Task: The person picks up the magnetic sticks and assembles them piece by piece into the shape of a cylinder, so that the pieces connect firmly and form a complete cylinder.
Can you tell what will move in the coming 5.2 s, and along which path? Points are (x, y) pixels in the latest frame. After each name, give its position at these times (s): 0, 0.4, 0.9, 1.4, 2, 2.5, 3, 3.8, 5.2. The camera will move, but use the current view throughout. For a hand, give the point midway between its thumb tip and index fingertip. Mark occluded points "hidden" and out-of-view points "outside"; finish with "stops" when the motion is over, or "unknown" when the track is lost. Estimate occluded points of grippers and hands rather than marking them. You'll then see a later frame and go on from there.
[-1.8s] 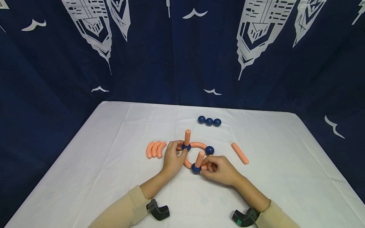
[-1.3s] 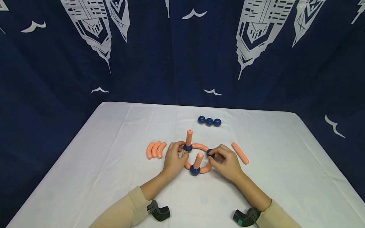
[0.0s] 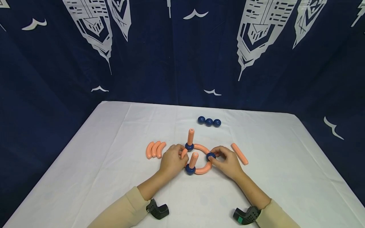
peach and blue magnetic ring assembly: (197, 157) (196, 159) (199, 162) (201, 166) (203, 161) (206, 157) stops
left hand: (189, 153) (190, 152) (195, 153) (199, 155) (195, 153) stops
right hand: (214, 156) (213, 159) (216, 161) (213, 158) (216, 155) (220, 152) (219, 152) (225, 148) (238, 148)

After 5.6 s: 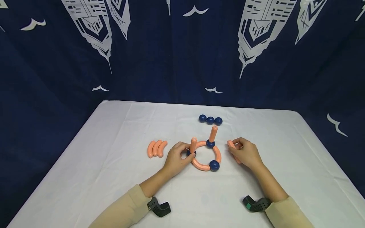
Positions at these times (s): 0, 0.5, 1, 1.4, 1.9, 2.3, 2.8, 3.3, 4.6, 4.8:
peach and blue magnetic ring assembly: (205, 154) (206, 154) (205, 154) (205, 154) (205, 154) (205, 154) (204, 153) (201, 151) (202, 147) (201, 147)
straight peach magnetic stick: (234, 151) (224, 153) (219, 153) (219, 155) (218, 157) (219, 157) (218, 156) (211, 155) (204, 152) (203, 152)
left hand: (198, 151) (198, 151) (198, 151) (198, 152) (198, 151) (198, 151) (197, 150) (192, 146) (199, 154) (203, 157)
right hand: (235, 145) (226, 144) (226, 149) (226, 151) (224, 153) (214, 162) (213, 164) (212, 165) (207, 162) (205, 163)

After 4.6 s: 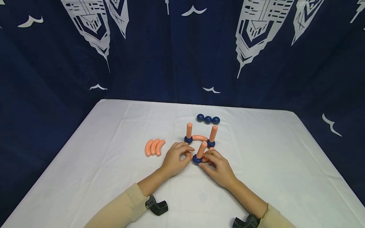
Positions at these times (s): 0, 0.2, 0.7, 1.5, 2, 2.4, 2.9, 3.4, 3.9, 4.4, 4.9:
blue magnetic ball: (216, 120) (216, 120) (216, 120) (216, 120) (216, 120) (216, 120) (216, 120) (220, 121) (221, 126) (223, 126) (214, 130)
right hand: (204, 161) (203, 162) (202, 163) (222, 139) (225, 125) (223, 121) (220, 121) (224, 122) (225, 126) (225, 127) (216, 133)

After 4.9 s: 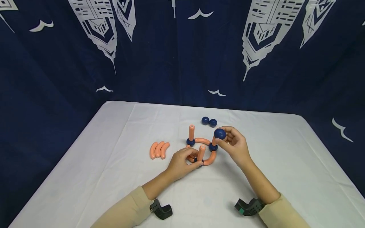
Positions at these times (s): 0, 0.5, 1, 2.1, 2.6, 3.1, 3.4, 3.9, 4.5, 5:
straight peach magnetic stick: (201, 153) (201, 153) (201, 155) (201, 154) (200, 154) (196, 149) (191, 144) (189, 142) (186, 137) (186, 133)
blue magnetic ball: (220, 134) (210, 139) (205, 143) (204, 143) (203, 143) (199, 138) (193, 133) (190, 130) (188, 126) (188, 122)
left hand: (205, 160) (205, 160) (205, 159) (205, 160) (205, 159) (200, 154) (197, 150) (193, 147) (190, 144) (189, 143)
right hand: (221, 136) (212, 141) (207, 144) (222, 140) (216, 146) (219, 148) (218, 150) (215, 153) (213, 157) (210, 158)

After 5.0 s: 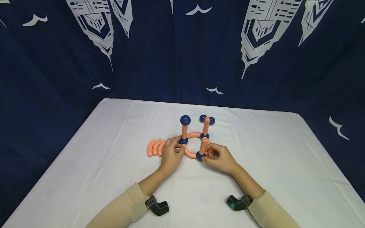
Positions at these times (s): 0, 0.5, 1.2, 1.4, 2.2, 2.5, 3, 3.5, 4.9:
blue magnetic ball: (212, 120) (212, 120) (212, 120) (212, 120) (212, 120) (212, 120) (211, 120) (213, 120) (221, 123)
right hand: (207, 156) (203, 157) (208, 149) (216, 142) (221, 119) (219, 118) (216, 121) (217, 121) (224, 123)

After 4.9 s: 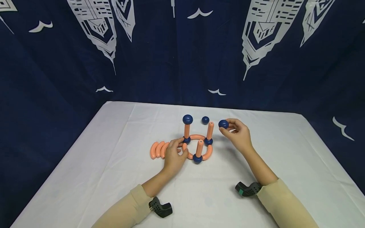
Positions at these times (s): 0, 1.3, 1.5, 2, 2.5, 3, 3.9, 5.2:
blue magnetic ball: (224, 124) (210, 133) (207, 133) (202, 138) (202, 138) (203, 138) (199, 142) (200, 143)
right hand: (226, 125) (213, 134) (210, 134) (205, 140) (202, 152) (200, 157) (198, 159) (197, 160)

